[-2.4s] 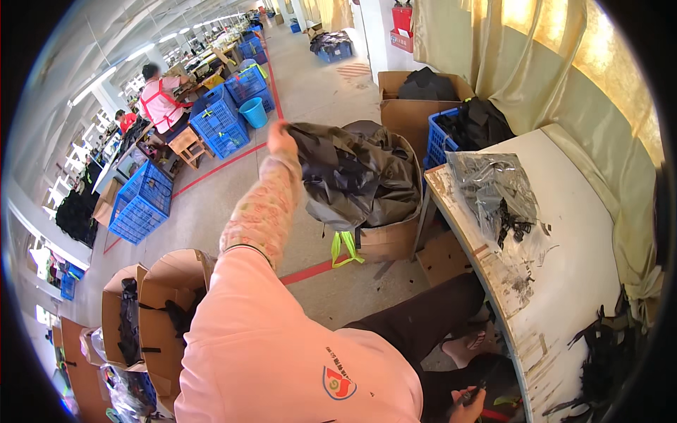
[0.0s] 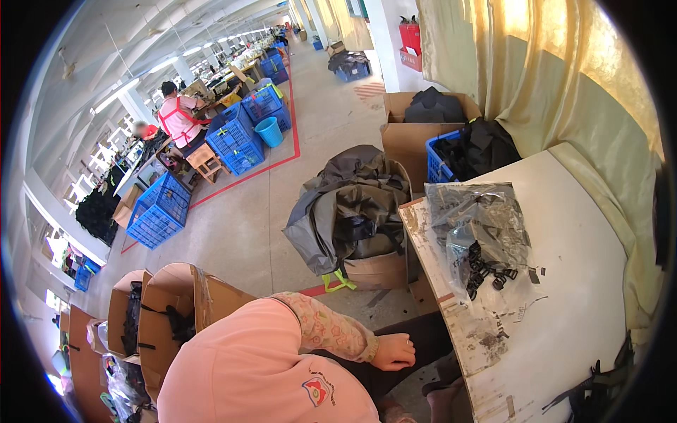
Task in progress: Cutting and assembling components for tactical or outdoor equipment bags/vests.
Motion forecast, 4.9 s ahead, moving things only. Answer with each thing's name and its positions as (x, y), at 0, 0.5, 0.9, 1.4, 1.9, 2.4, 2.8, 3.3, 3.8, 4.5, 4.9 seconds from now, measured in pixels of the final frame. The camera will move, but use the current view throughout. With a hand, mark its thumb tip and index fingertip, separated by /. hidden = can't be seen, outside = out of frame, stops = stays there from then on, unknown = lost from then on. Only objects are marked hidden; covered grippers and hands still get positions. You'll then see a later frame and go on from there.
bundle of black and olive straps: (598, 393) (598, 393) (598, 393) (598, 393) (598, 393) hidden hidden (589, 372) (581, 339) stops
right hand: (451, 379)/(440, 377) (465, 375)/(451, 379) (464, 375)/(452, 375) (404, 383)/(405, 381) unknown

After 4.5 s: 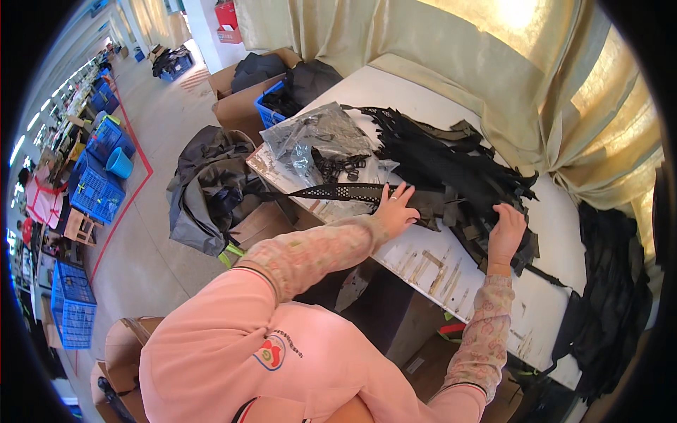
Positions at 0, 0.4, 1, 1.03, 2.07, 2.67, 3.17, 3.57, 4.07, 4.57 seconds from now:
olive and black mesh strap: hidden hidden hidden hidden (421, 249) (421, 249) (435, 249) (423, 268) (405, 298) (407, 301)
left hand: (413, 223)/(417, 218) (444, 283)/(448, 280) (435, 237)/(437, 234) (434, 225)/(435, 223) (277, 303)/(276, 296) (289, 302)/(288, 303) (422, 278)/(418, 277) (450, 301)/(458, 291) (435, 337)/(433, 331) (443, 329)/(448, 325)
right hand: (501, 224)/(498, 212) (482, 244)/(486, 230) (467, 281)/(475, 270) (468, 281)/(477, 270) (381, 342)/(382, 337) (383, 368)/(382, 371) (470, 293)/(481, 294) (458, 305)/(462, 303) (454, 322)/(453, 325) (450, 336)/(446, 333)

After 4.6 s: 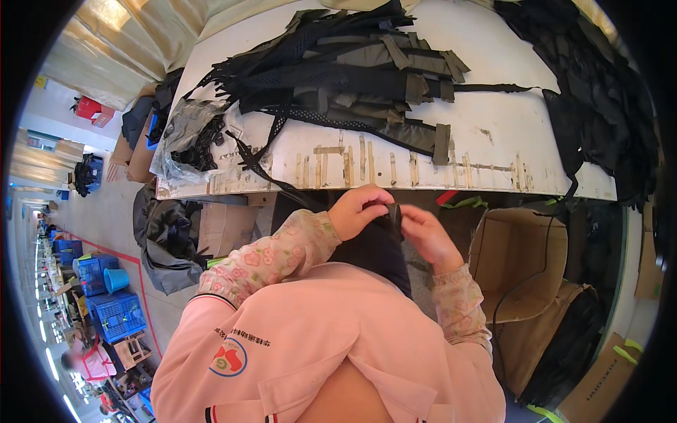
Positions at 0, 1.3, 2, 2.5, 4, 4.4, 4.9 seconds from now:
olive and black mesh strap: (328, 208) (339, 239) (347, 246) (318, 246) stops
olive and black mesh strap: (365, 126) (365, 126) (365, 126) (313, 181) (330, 228) (330, 228) (326, 237)
left hand: (387, 213)/(390, 206) (383, 218)/(388, 208) (317, 254)/(312, 246) (379, 193)/(379, 177) (364, 190)/(373, 186) (364, 192)/(366, 183) (364, 221)/(370, 210)
right hand: (403, 216)/(397, 214) (411, 203)/(414, 204) (442, 143)/(452, 139) (409, 195)/(410, 193) (388, 214)/(385, 211) (386, 210)/(376, 214) (398, 204)/(400, 208)

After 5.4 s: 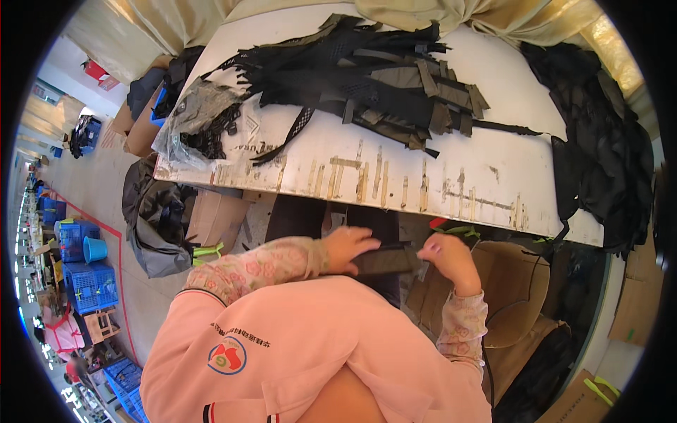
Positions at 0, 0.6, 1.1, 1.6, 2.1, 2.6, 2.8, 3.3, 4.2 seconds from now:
olive and black mesh strap: (365, 262) (349, 266) (349, 266) (349, 266) (349, 266) (349, 266) (349, 266) (349, 266) hidden
olive and black mesh strap: hidden (334, 146) (323, 183) (338, 197) (314, 191) (350, 197) (357, 203) (333, 210) (345, 257)
left hand: (356, 271)/(379, 245) (370, 199)/(387, 174) (406, 208)/(397, 199) (404, 260)/(402, 246) (375, 208)/(366, 201) (355, 197)/(364, 194) (366, 204)/(378, 202) (377, 217)/(377, 215) (298, 264)/(289, 255)
right hand: (424, 251)/(432, 248) (404, 177)/(416, 167) (412, 210)/(411, 194) (433, 197)/(434, 203) (410, 207)/(397, 200) (374, 240)/(368, 233) (392, 223)/(392, 220) (390, 225)/(399, 220) (431, 222)/(437, 225)

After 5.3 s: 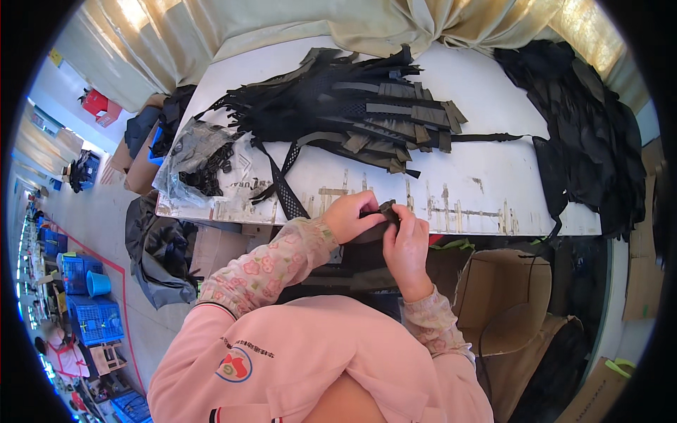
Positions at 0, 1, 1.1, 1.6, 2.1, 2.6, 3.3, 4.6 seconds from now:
olive and black mesh strap: (328, 227) (325, 236) (330, 246) (325, 254) (325, 261) (345, 283) (353, 287) (353, 287)
olive and black mesh strap: (391, 110) (391, 110) (391, 110) (391, 110) (391, 110) (391, 110) (398, 115) (322, 215)
left hand: (382, 220)/(375, 214) (360, 222)/(368, 218) (358, 219)/(368, 219) (359, 235)/(358, 229) (354, 250)/(355, 248) (281, 287)/(269, 284) (304, 252)/(300, 245) (403, 230)/(398, 218)
right hand: (391, 225)/(399, 207) (380, 236)/(373, 234) (379, 242)/(373, 238) (379, 231)/(384, 228) (371, 239)/(376, 241) (425, 265)/(432, 266) (451, 133)/(447, 127) (409, 216)/(406, 206)

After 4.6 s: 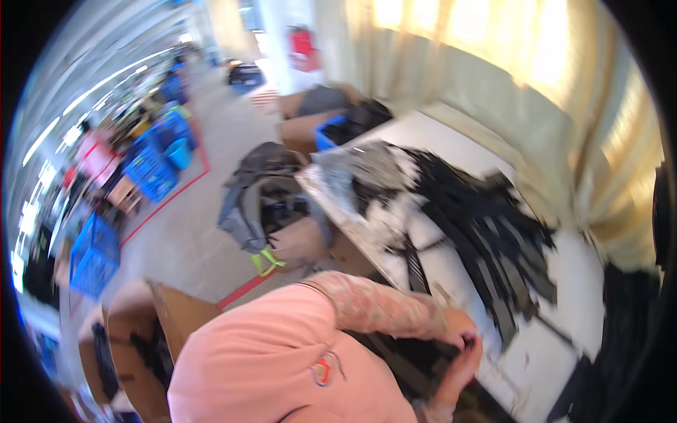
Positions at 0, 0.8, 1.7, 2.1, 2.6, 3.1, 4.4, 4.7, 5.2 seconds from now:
olive and black mesh strap: (425, 296) (417, 299) (422, 324) (415, 330) (411, 350) (415, 357) stops
olive and black mesh strap: hidden hidden hidden hidden (480, 276) (482, 279) (417, 316) stops
left hand: (460, 349)/(464, 338) (461, 350)/(464, 342) (469, 333)/(466, 325) (466, 346)/(461, 335) (356, 322)/(356, 311) (382, 325)/(382, 316) (452, 344)/(456, 337) (458, 325)/(467, 327) (453, 335)/(456, 328)
right hand: (471, 342)/(474, 334) (470, 344)/(468, 343) (479, 342)/(479, 345) (489, 341)/(485, 343) (459, 382)/(461, 384) (509, 326)/(516, 330) (469, 341)/(464, 343) (455, 353)/(454, 341) (471, 343)/(474, 343)

